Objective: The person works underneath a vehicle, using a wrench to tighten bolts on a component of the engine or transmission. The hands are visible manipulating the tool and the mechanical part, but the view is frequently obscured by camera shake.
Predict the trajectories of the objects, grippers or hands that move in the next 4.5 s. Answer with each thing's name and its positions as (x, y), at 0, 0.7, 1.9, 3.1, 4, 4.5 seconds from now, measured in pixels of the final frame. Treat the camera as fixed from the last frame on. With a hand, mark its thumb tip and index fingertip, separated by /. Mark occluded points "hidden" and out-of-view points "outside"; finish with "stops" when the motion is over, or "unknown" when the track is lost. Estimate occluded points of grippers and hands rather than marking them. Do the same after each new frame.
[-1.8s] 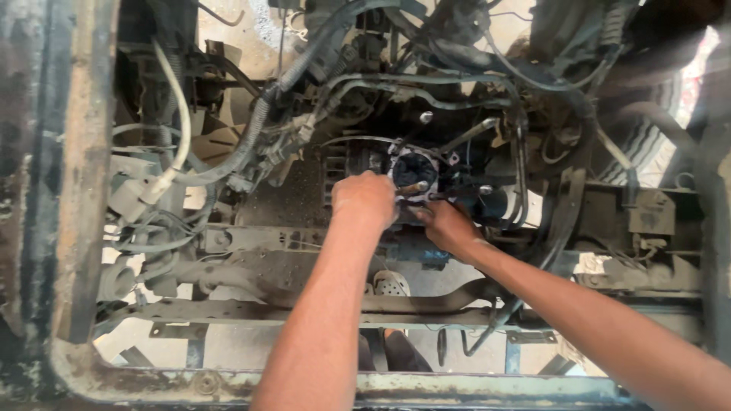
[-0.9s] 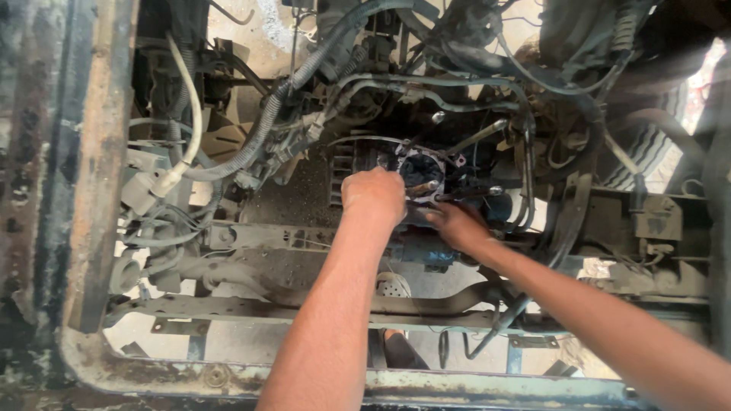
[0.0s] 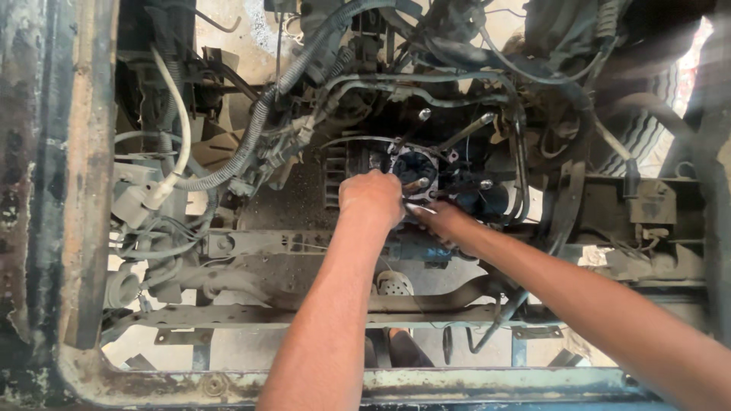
small flat metal blade tool: (420, 208) hidden (429, 209) (431, 245) (416, 233) (414, 225)
left hand: (390, 205)/(385, 193) (381, 192)/(375, 190) (388, 191)/(388, 188) (415, 242)/(407, 247) (417, 234)/(411, 246) (414, 229)/(404, 245)
right hand: (415, 210)/(423, 225) (405, 208)/(414, 226) (433, 208)/(444, 201) (445, 253)/(431, 234) (418, 236)/(416, 245) (414, 226)/(416, 242)

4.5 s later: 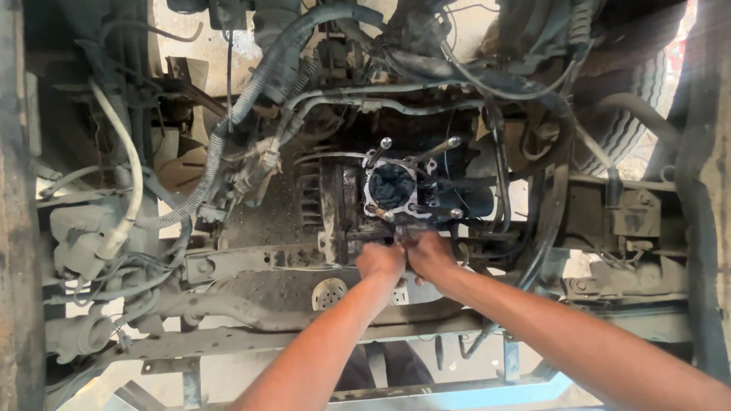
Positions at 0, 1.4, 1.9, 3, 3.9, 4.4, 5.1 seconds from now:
small flat metal blade tool: (401, 237) hidden hidden hidden (440, 230) hidden hidden
left hand: (401, 242)/(392, 258) (406, 243)/(383, 250) (407, 246)/(380, 238) (437, 259)/(422, 258) (310, 200)/(298, 196) (316, 200)/(302, 192) (319, 201)/(302, 192)
right hand: (400, 240)/(403, 256) (405, 238)/(398, 246) (416, 255)/(404, 260) (440, 246)/(435, 256) (439, 233)/(438, 244) (447, 228)/(445, 236) (443, 220)/(437, 211)

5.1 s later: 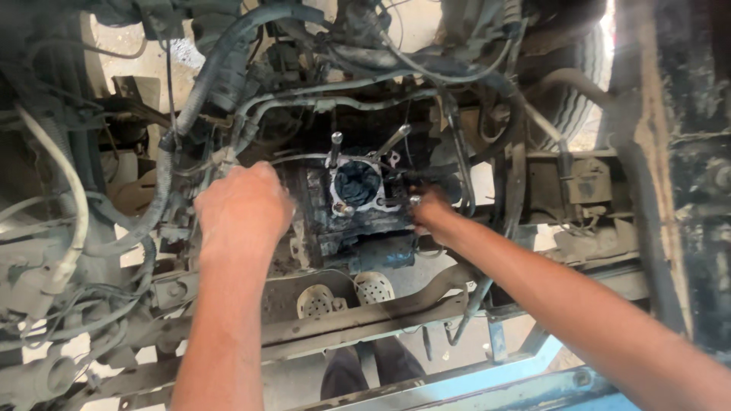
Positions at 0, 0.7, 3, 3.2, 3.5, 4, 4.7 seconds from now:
small flat metal blade tool: hidden hidden (431, 238) (432, 245) (386, 273) hidden hidden
dirty grey rag: hidden hidden hidden outside (208, 295) (348, 254) (328, 253)
left hand: (278, 195)/(262, 188) (296, 212)/(291, 203) unknown
right hand: (413, 203)/(407, 196) (432, 230)/(429, 237) (454, 238)/(439, 236) (445, 248)/(438, 251) (415, 295)/(413, 293) (378, 290)/(367, 276) (359, 306)/(369, 318)

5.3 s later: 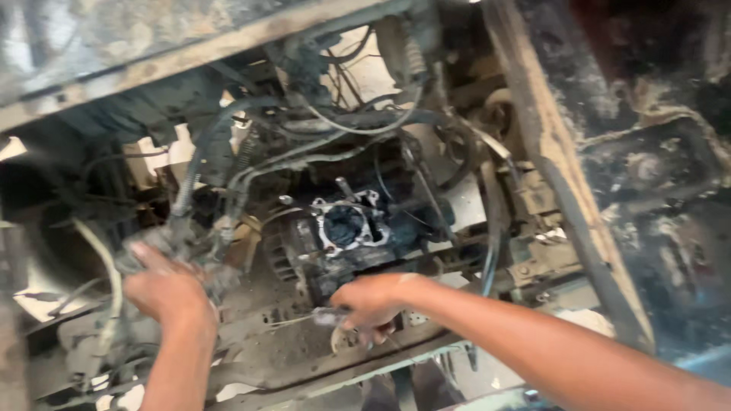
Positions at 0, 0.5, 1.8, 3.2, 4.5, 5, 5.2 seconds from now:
small flat metal blade tool: (328, 315) (394, 289) (398, 179) (391, 197) (372, 194) (387, 185) (386, 187)
dirty grey rag: (177, 260) hidden (222, 53) stops
right hand: (349, 335)/(348, 327) (410, 289)/(412, 286) (418, 193)/(419, 189) (408, 214)/(403, 200) (370, 190)/(372, 202) (391, 184)/(397, 190) (388, 188)/(394, 195)

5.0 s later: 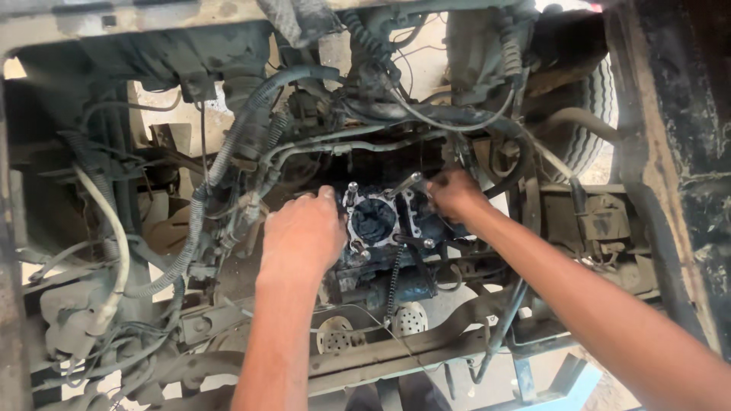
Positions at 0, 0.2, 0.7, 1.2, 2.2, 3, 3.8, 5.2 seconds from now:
small flat metal blade tool: (421, 186) (418, 188) (412, 192) (406, 195) (394, 180) (393, 181) (385, 185) (378, 187)
left hand: (338, 219)/(323, 203) (341, 219)/(326, 204) (338, 218)/(326, 202) (337, 216)/(324, 201) (330, 224)/(326, 202) (331, 224)/(324, 203) (334, 225)/(328, 204) (336, 194)/(336, 193)
right hand: (427, 186)/(431, 193) (421, 190)/(425, 197) (406, 166)/(414, 175) (412, 188)/(416, 198) (398, 174)/(410, 178) (390, 176)/(399, 175) (389, 181)/(403, 183) (382, 182)/(393, 169)

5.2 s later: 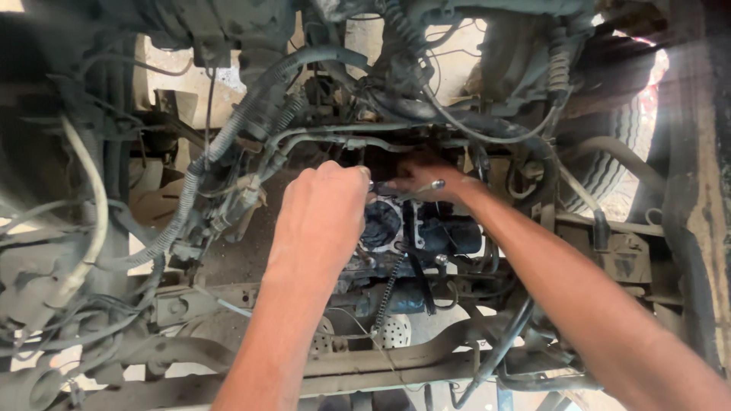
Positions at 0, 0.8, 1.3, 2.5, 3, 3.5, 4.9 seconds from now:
small flat metal blade tool: (386, 188) hidden hidden (388, 181) (378, 180) (377, 167) (374, 174)
left hand: (353, 192)/(353, 191) (353, 190)/(356, 192) (352, 190)/(354, 194) (323, 207)/(325, 204) (324, 205)/(326, 202) (328, 202)/(328, 197) (340, 204)/(335, 193)
right hand: (391, 184)/(404, 172) (386, 169)/(397, 165) (419, 179)/(424, 188) (398, 183)/(396, 167) (389, 180)/(385, 160) (375, 183)/(375, 167) (389, 185)/(377, 170)

